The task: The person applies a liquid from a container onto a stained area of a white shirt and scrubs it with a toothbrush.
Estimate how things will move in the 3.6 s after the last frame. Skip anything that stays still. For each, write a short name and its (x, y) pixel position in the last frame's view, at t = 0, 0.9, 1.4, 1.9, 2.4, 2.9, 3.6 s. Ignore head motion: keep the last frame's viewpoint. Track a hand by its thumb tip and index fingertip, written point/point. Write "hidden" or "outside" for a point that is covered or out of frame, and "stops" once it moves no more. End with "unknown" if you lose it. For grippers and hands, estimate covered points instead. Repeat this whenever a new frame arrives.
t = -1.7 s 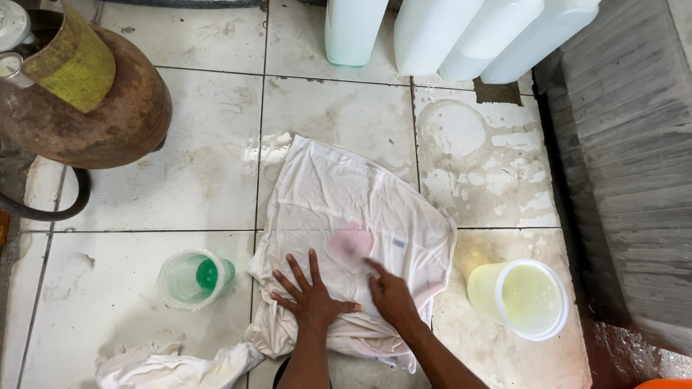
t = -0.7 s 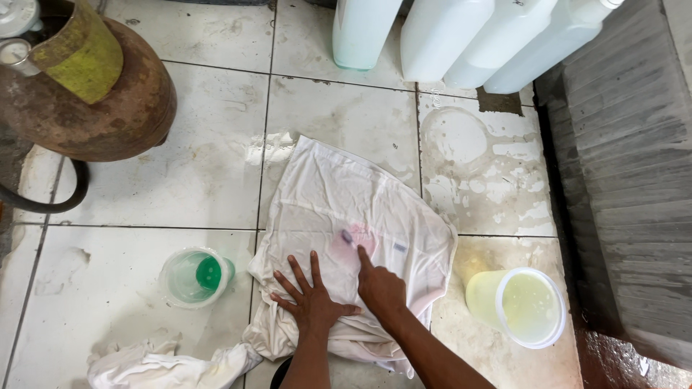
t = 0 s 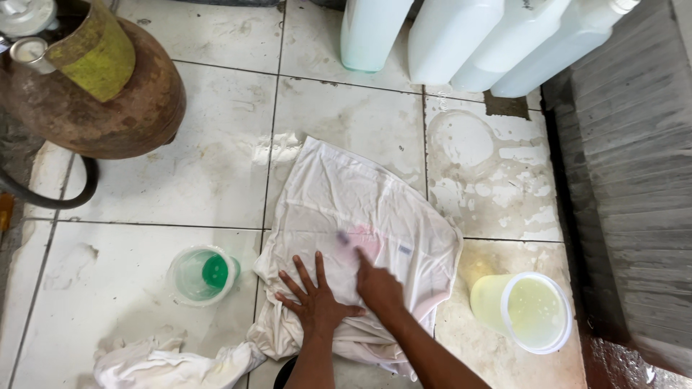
clear toothbrush with purple head: (356, 252) (360, 258) (373, 247) (411, 251) (508, 315) (444, 279) (356, 244)
right hand: (355, 272)/(351, 251) (369, 281)/(363, 254) (375, 263)/(373, 244) (406, 273)/(404, 252) (501, 330)/(501, 331) (454, 297)/(438, 301) (368, 254)/(369, 266)

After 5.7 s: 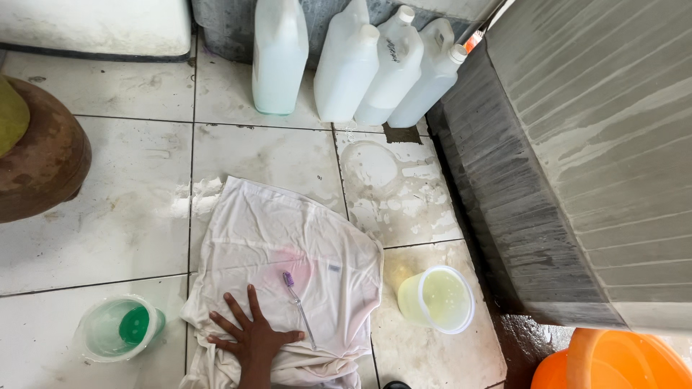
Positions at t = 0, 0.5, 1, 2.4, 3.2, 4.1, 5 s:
clear toothbrush with purple head: (298, 304) (298, 304) (298, 304) (289, 292) (309, 293) (305, 282) (293, 293)

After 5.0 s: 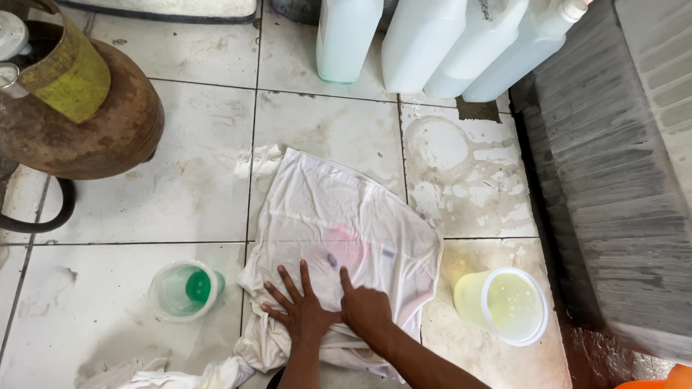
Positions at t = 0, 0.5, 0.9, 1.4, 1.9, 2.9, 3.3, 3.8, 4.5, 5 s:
clear toothbrush with purple head: (344, 274) (363, 263) (371, 262) (362, 286) (359, 255) (352, 244) (354, 246) (351, 247) (365, 272) (364, 273)
right hand: (350, 291)/(349, 261) (369, 297)/(359, 263) (373, 291)/(369, 262) (370, 305)/(368, 274) (357, 283)/(351, 253) (362, 267)/(359, 238) (357, 275)/(350, 244) (356, 266)/(351, 241) (370, 295)/(366, 268) (369, 295)/(365, 269)

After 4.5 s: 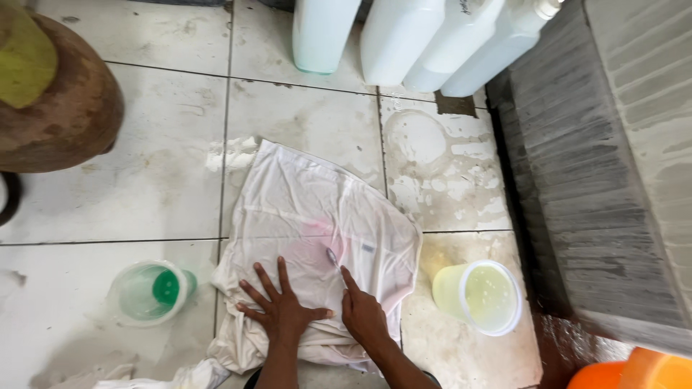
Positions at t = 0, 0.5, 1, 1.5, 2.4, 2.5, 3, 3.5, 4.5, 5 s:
clear toothbrush with purple head: (343, 270) (341, 272) (340, 273) (335, 274) (340, 270) (340, 270) (335, 270) (346, 261) (327, 256) (329, 275)
right hand: (348, 294)/(344, 266) (347, 294)/(342, 267) (346, 294)/(340, 267) (343, 291)/(335, 266) (345, 286)/(336, 265) (345, 287)/(337, 264) (342, 286)/(333, 265) (346, 286)/(335, 263) (341, 284)/(330, 252) (338, 299)/(330, 268)

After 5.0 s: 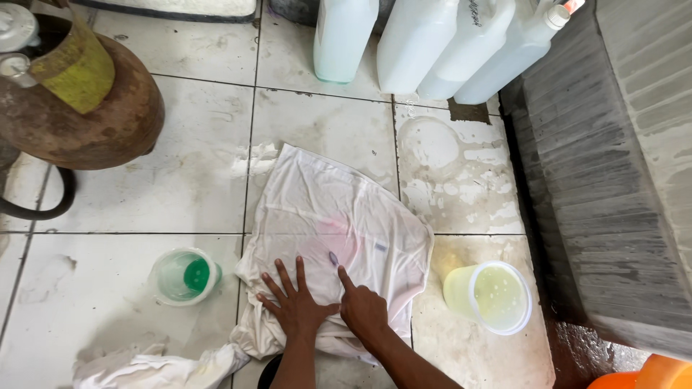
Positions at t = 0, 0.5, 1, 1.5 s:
clear toothbrush with purple head: (343, 273) (342, 264) (346, 251) (346, 256)
left hand: (344, 309)/(295, 258) (327, 304)/(290, 264) (322, 303)/(278, 263) (321, 305)/(278, 264)
right hand: (351, 297)/(344, 267) (349, 282)/(341, 258) (356, 272)/(348, 246) (350, 273)/(340, 252)

